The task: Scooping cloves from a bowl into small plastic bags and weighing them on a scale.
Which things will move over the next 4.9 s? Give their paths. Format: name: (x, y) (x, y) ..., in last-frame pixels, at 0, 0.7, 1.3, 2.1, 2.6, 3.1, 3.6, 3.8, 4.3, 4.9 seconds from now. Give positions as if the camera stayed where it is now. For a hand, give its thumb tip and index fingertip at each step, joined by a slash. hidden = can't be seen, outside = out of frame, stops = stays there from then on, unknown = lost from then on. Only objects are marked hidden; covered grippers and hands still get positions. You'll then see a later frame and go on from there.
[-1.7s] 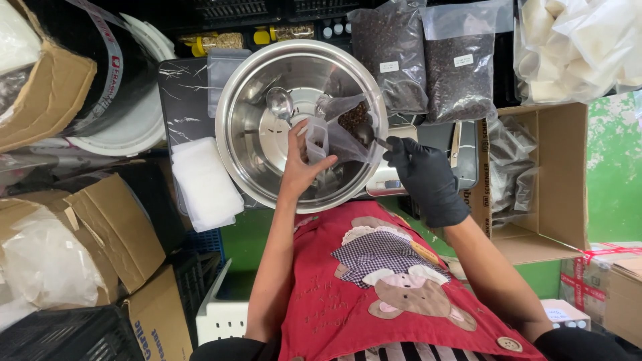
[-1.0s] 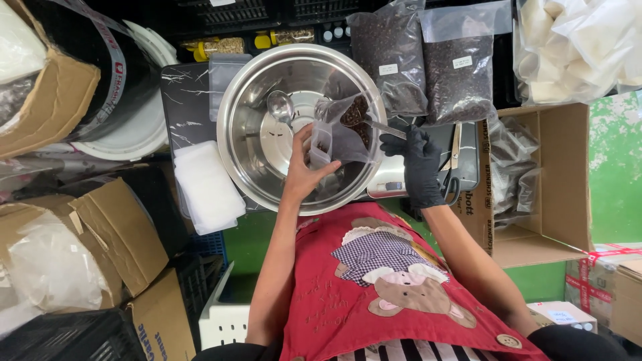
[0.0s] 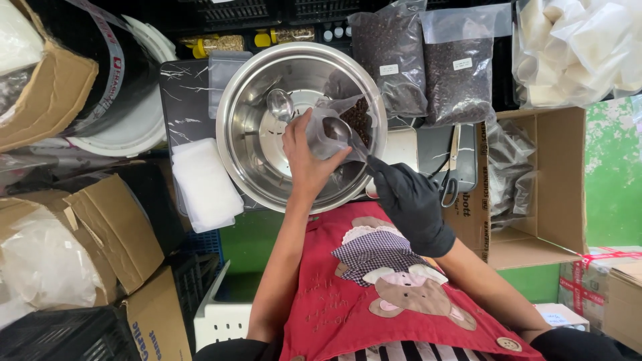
small clear plastic pouch: (325, 135) (321, 145) (323, 146) (310, 142) (322, 137) (317, 135) (315, 134) (327, 142) (441, 180) (419, 167)
metal spoon with patterned handle: (361, 152) (368, 152) (372, 148) (405, 126) (381, 138) (365, 150) (380, 160) (446, 142) (571, 159) (550, 154)
left hand: (350, 149)/(310, 108) (341, 164)/(312, 122) (343, 166)/(316, 124) (333, 156)/(298, 118) (345, 150)/(309, 111) (339, 145)/(295, 115) (337, 145)/(293, 119) (354, 153)/(306, 124) (454, 206)/(444, 156) (396, 196)/(399, 153)
right hand: (380, 175)/(376, 164) (381, 169)/(369, 150) (391, 140)/(376, 141) (443, 116)/(429, 123) (410, 137)/(398, 138) (375, 158)/(371, 142) (408, 165)/(394, 156) (482, 156)/(464, 147) outside/(606, 171) (580, 162)/(566, 164)

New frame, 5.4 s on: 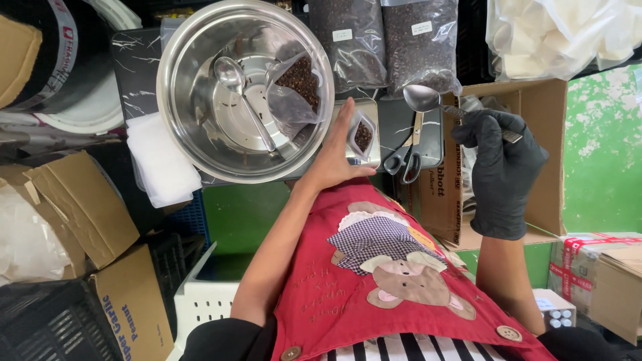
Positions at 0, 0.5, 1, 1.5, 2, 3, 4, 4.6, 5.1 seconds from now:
small clear plastic pouch: (362, 135) (329, 156) (237, 116) (252, 107) (257, 109) (260, 112) (258, 122) (358, 133) (359, 133)
metal spoon with patterned handle: (457, 112) (356, 82) (301, 78) (297, 98) (310, 103) (340, 85) (358, 80) (435, 104) (439, 108)
left hand: (377, 170)/(351, 102) (354, 184)/(331, 114) (260, 128)/(228, 98) (275, 122)/(247, 91) (279, 125)/(244, 87) (279, 131)/(241, 83) (279, 139)/(248, 93) (367, 163)/(351, 104) (334, 172)/(332, 136)
right hand: (489, 115)/(475, 118) (376, 99)/(366, 82) (317, 89)/(309, 79) (313, 112)/(304, 102) (336, 102)/(320, 96) (377, 71)/(363, 77) (394, 87)/(381, 80) (478, 112)/(461, 104) (452, 110)/(436, 103)

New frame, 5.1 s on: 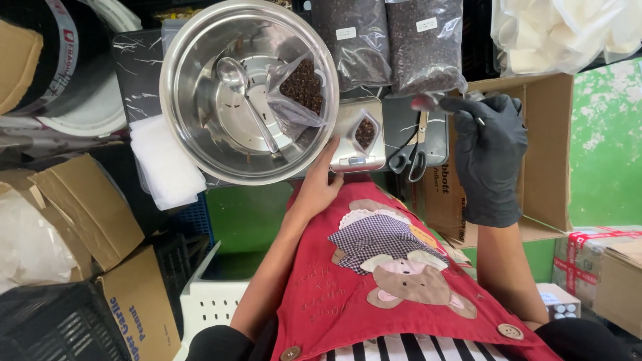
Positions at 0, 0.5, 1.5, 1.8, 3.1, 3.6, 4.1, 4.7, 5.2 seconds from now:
small clear plastic pouch: (365, 132) (366, 130) (258, 113) (264, 103) (266, 111) (257, 100) (286, 127) (367, 134) (367, 135)
metal spoon with patterned handle: (449, 108) (465, 127) (325, 122) (318, 107) (327, 130) (342, 105) (349, 91) (457, 94) (468, 115)
left hand: (341, 172)/(338, 135) (381, 145)/(358, 107) (238, 114)/(253, 87) (249, 116)/(254, 85) (246, 113)/(256, 90) (245, 109)/(246, 82) (311, 144)/(291, 114) (361, 150)/(360, 122) (349, 162)/(346, 144)
right hand: (464, 110)/(446, 103) (490, 113)/(468, 118) (374, 107)/(348, 118) (344, 88)/(333, 99) (364, 109)/(346, 126) (402, 97)/(375, 106) (373, 104)/(369, 102) (501, 110)/(484, 105) (535, 119)/(504, 116)

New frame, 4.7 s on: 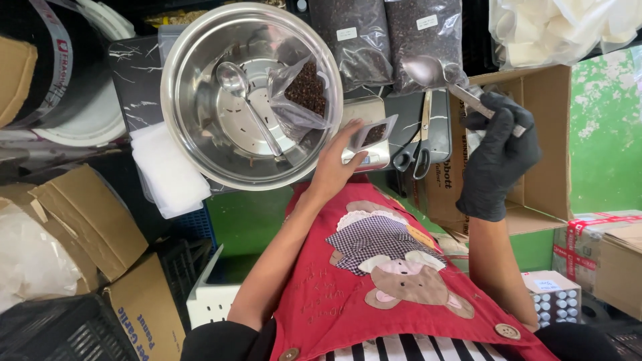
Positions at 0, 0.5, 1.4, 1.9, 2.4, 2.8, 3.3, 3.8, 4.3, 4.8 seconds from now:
small clear plastic pouch: (371, 135) (371, 137) (365, 137) (357, 185) (339, 182) (490, 133) hidden hidden hidden hidden
metal spoon with patterned handle: (463, 94) (476, 115) (461, 109) (461, 166) (439, 156) (585, 181) (575, 251) (526, 189) (365, 160) (355, 165)
small clear plastic pouch: hidden hidden hidden hidden hidden (168, 171) (168, 171) (168, 172) (120, 178) (283, 206)
left hand: (365, 152)/(364, 124) (354, 164)/(350, 146) (359, 138)/(351, 146) (363, 182)/(357, 161) (306, 159)/(312, 167) (70, 152)/(77, 141) (155, 159)/(136, 167) (153, 165)/(126, 172) (108, 184)/(104, 198) (269, 219)/(270, 222)
right hand: (509, 110)/(491, 104) (544, 118)/(511, 115) (455, 108)/(435, 106) (389, 155)/(409, 150) (367, 151)/(386, 152) (523, 142)/(534, 143) (635, 208)/(609, 189) (544, 134)/(521, 124) (333, 167)/(332, 134) (297, 169)/(297, 155)

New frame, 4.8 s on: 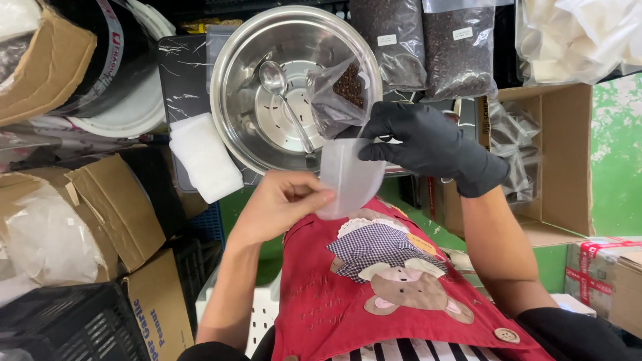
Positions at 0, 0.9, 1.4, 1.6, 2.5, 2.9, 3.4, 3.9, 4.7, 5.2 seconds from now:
metal spoon with patterned handle: (416, 145) (398, 160) hidden hidden hidden hidden hidden hidden (360, 95) (368, 84)
small clear plastic pouch: (350, 178) (313, 113) (303, 93) (289, 103) (328, 126) (319, 132) (323, 123) (312, 191) (213, 213) (201, 225)
left hand: (329, 194)/(330, 197) (324, 159)/(327, 179) (328, 146)/(328, 121) (330, 140)/(340, 121) (282, 104)/(274, 111) (271, 99)/(271, 108) (275, 102)/(261, 109) (225, 159)/(266, 126) (209, 206)/(248, 176) (189, 213)/(232, 183)
right hand: (357, 148)/(359, 134) (352, 156)/(365, 167) (355, 129)/(354, 150) (346, 143)/(348, 151) (358, 145)/(353, 158) (361, 164)/(358, 169) (361, 144)/(354, 149) (349, 179)/(347, 183) (287, 104)/(294, 104) (304, 101)/(309, 98)

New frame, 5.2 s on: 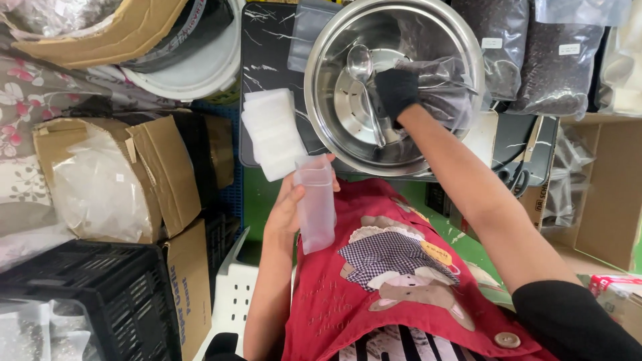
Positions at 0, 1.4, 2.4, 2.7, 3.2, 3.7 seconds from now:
metal spoon with patterned handle: (451, 84) (444, 80) (407, 124) (433, 87) (414, 89) (410, 90)
small clear plastic pouch: (316, 204) (308, 205) (326, 141) (320, 140) (315, 144) (311, 139)
left hand: (300, 189)/(331, 164) (288, 192)/(319, 160) (354, 161)/(320, 109) (348, 159)/(310, 109) (344, 159)/(305, 113) (337, 154)/(300, 110)
right hand: (379, 91)/(383, 88) (376, 98)/(383, 97) (336, 139)/(333, 130) (362, 82)/(363, 77) (360, 88)/(359, 88) (347, 93)/(349, 88)

